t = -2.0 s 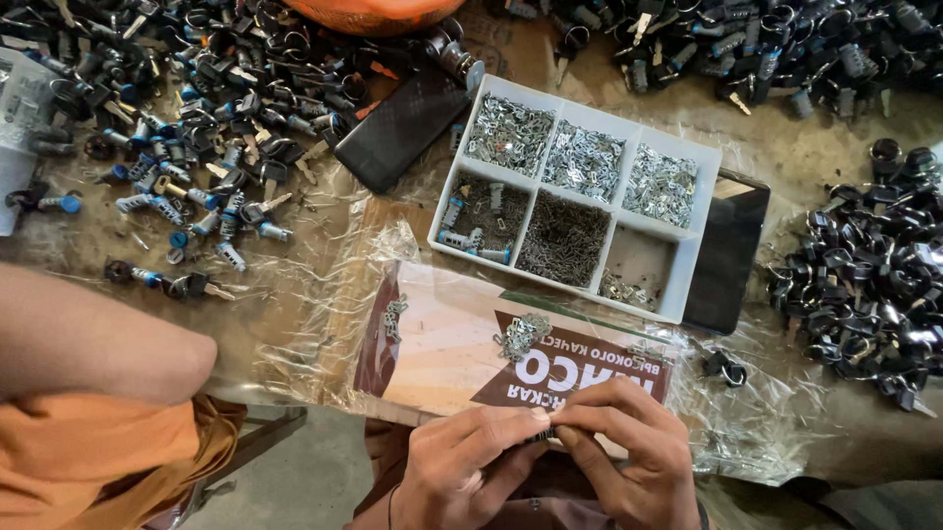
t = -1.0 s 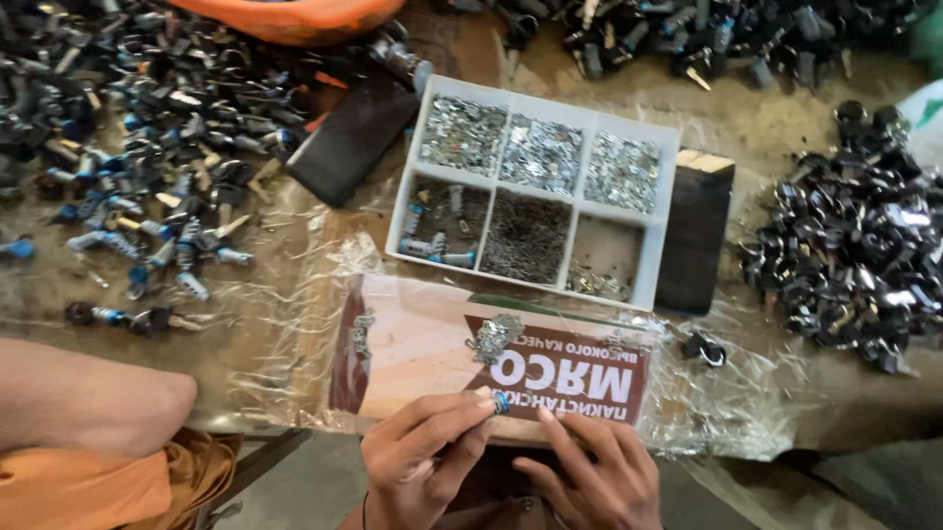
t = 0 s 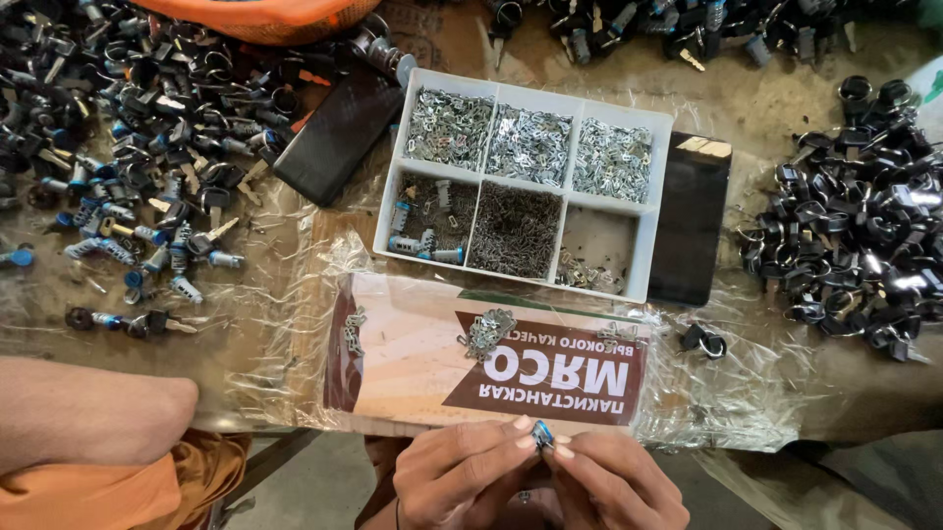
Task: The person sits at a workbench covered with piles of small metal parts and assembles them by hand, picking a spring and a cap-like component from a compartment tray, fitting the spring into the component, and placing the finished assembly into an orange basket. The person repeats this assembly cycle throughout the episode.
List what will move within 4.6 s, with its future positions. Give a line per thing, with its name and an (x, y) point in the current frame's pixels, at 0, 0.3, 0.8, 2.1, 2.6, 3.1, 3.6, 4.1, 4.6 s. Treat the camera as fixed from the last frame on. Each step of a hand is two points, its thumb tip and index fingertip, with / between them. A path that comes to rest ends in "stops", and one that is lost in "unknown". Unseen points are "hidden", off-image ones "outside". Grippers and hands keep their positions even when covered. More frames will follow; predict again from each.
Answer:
grey lock cylinder with blue cap: (541, 436) (543, 438) (552, 441) (556, 440) (514, 448) (518, 475) (516, 458) (524, 430) hidden
black-headed keys on a ring: (703, 342) (703, 342) (703, 342) (582, 439) (544, 434) (544, 459) (563, 443) (552, 443) hidden
left hand: (527, 449)/(525, 435) (512, 458)/(528, 442) (537, 460)/(540, 442) (553, 448)/(552, 421) (512, 456)/(510, 436) (497, 471)/(500, 468) (513, 474)/(503, 448) (492, 449)/(509, 423) (466, 416)/(451, 377)
right hand: (548, 460)/(565, 443) (542, 479)/(557, 448) (558, 450)/(549, 420) (606, 447)/(623, 426) (550, 457)/(552, 430) (534, 474)/(551, 457) (551, 452)/(552, 427) (558, 427)/(547, 411) (702, 197)/(667, 185)

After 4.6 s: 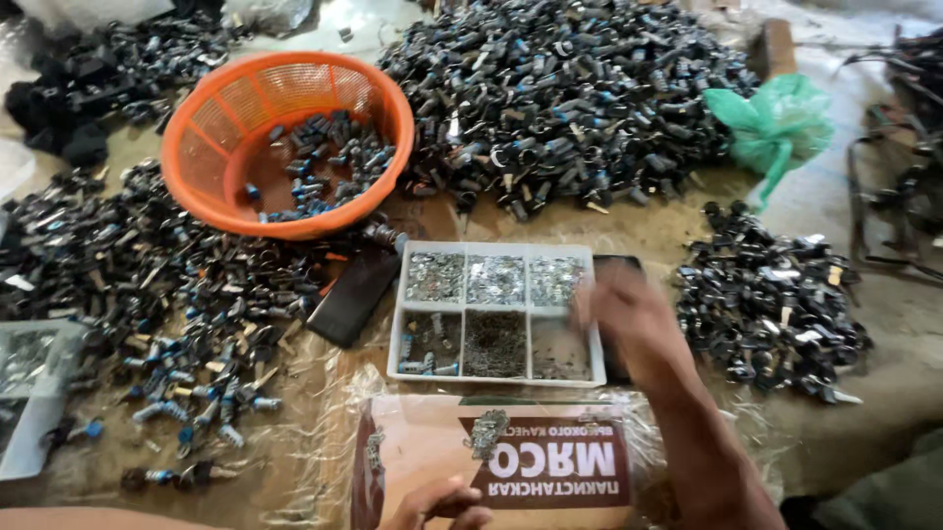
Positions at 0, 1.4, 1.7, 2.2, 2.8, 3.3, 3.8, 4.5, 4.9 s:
black-headed keys on a ring: hidden (583, 463) (594, 473) (642, 471) (569, 453) stops
grey lock cylinder with blue cap: (413, 368) (413, 368) (413, 368) (457, 388) (523, 418) (529, 411) (466, 339) stops
left hand: (479, 510)/(462, 474) (561, 451)/(568, 420) (473, 413)/(482, 384) (432, 357)/(430, 343) (509, 415)/(503, 397) (513, 417)/(509, 365) (463, 345)/(452, 307) (463, 338)/(441, 303) (458, 334)/(445, 304)
right hand: (588, 295)/(570, 292) (593, 463)/(598, 453) (608, 478)/(606, 462) (610, 459)/(608, 440) (586, 469)/(595, 435) (531, 413)/(527, 378) (480, 315)/(478, 300) (484, 329)/(480, 331) (480, 335)/(479, 334)

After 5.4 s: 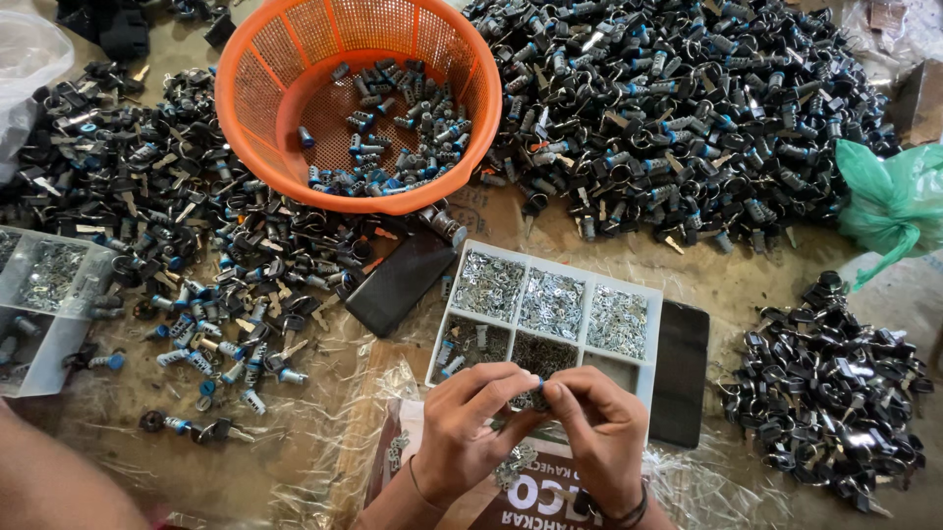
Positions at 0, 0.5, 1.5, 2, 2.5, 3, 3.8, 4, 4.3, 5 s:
left hand: (545, 414)/(530, 379) (543, 413)/(529, 383) (531, 398)/(526, 360) (532, 400)/(531, 368) (543, 411)/(524, 376) (530, 418)/(519, 381) (525, 400)/(515, 365) stops
right hand: (551, 389)/(549, 388) (546, 397)/(546, 395) (552, 391)/(548, 385) (546, 400)/(543, 392) (550, 397)/(543, 397) (544, 393)/(549, 387) (533, 369)/(535, 354) (539, 364)/(543, 354) (548, 383)/(546, 388) (535, 387)/(537, 378)

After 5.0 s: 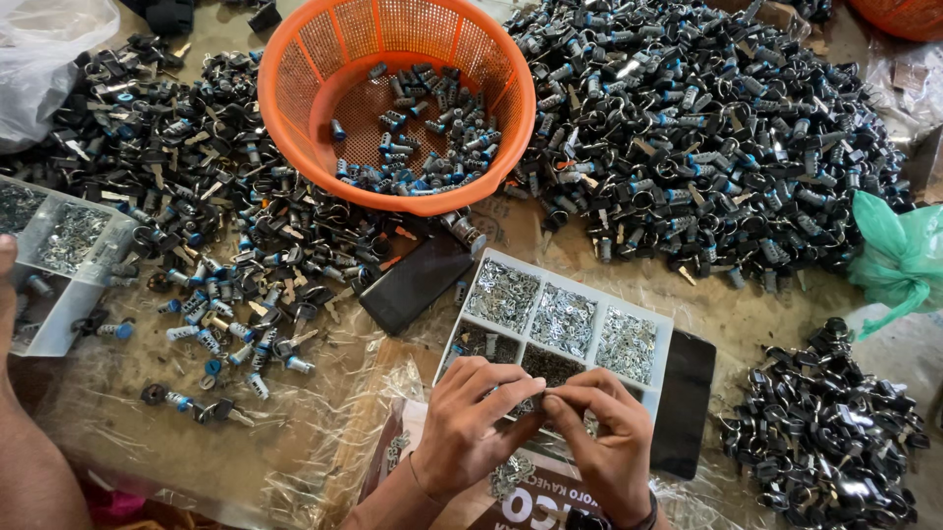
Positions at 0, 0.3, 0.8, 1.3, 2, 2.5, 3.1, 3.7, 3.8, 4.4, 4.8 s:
grey lock cylinder with blue cap: (530, 402) (531, 402) (529, 393) (531, 397) (528, 401) (549, 406) (581, 438) outside outside outside outside
left hand: (543, 414)/(538, 380) (544, 415)/(539, 380) (536, 407)/(534, 371) (544, 407)/(538, 373) (542, 412)/(536, 380) (551, 413)/(544, 382) (589, 470)/(575, 423) outside outside outside outside
right hand: (549, 401)/(552, 392) (554, 401)/(554, 390) (547, 383)/(550, 368) (553, 396)/(553, 396) (548, 397)/(551, 392) (568, 409)/(569, 375) outside outside outside outside outside

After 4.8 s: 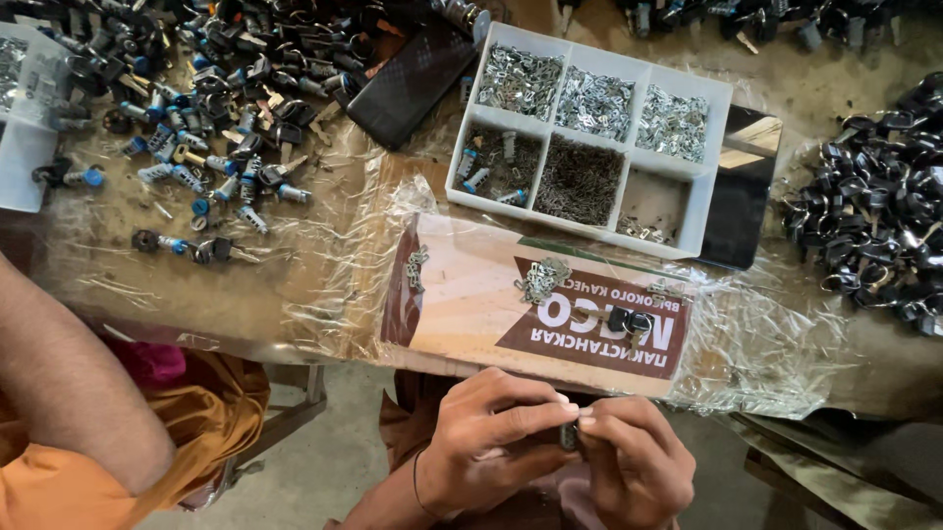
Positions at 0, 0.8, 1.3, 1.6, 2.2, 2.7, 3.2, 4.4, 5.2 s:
grey lock cylinder with blue cap: (569, 431) (356, 380) (463, 381) (536, 413) (562, 427) (531, 404) (538, 392) (586, 433) (572, 405)
left hand: (563, 453)/(569, 409) (379, 402)/(338, 363) (475, 402)/(453, 357) (540, 435)/(533, 389) (559, 451)/(564, 402) (537, 431)/(524, 382) (542, 420)/(531, 369) (582, 454)/(580, 415) (579, 432)/(569, 383)
right hand: (579, 423)/(593, 418) (398, 348)/(408, 286) (538, 396)/(540, 386) (564, 410)/(580, 404) (573, 425)/(578, 420) (550, 368)/(568, 335) (573, 404)/(581, 387) (607, 433)/(605, 419) (637, 400)/(652, 390)

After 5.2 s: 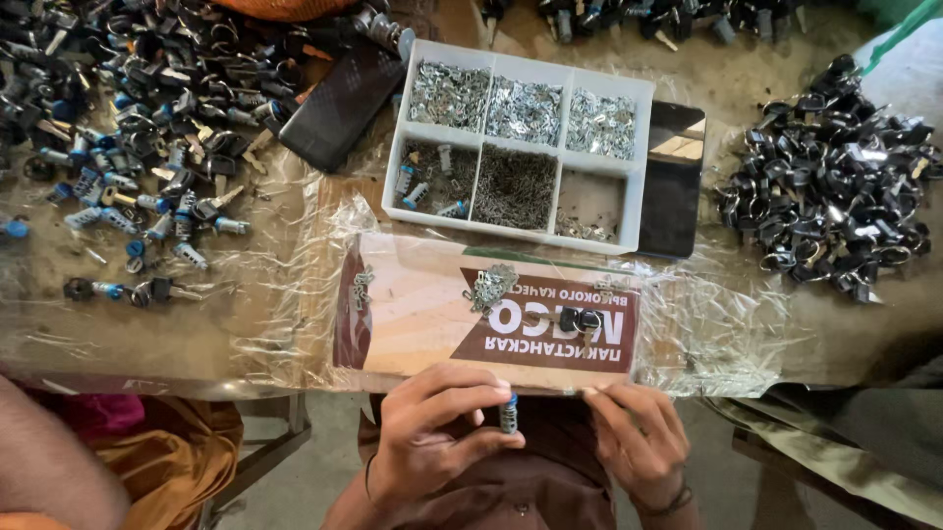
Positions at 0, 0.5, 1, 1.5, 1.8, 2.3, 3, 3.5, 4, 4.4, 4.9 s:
grey lock cylinder with blue cap: (508, 414) (522, 436) (522, 442) (441, 407) (473, 420) (478, 441) (495, 440) (508, 430) (537, 436) (543, 445) (549, 450)
left hand: (519, 440)/(503, 392) (518, 458)/(516, 415) (519, 465)/(516, 421) (453, 430)/(429, 387) (484, 448)/(464, 402) (485, 467)/(470, 417) (508, 472)/(491, 414) (519, 460)/(504, 407) (544, 469)/(534, 414) (545, 477)/(537, 422) (559, 485)/(545, 425)
right hand: (586, 399)/(597, 388) (556, 442)/(560, 433) (538, 442)/(542, 414) (466, 387)/(489, 333) (529, 418)/(532, 406) (495, 446)/(503, 434) (598, 360)/(618, 338) (576, 393)/(610, 342) (600, 415)/(612, 408) (555, 466)/(576, 454) (566, 463)/(570, 430)

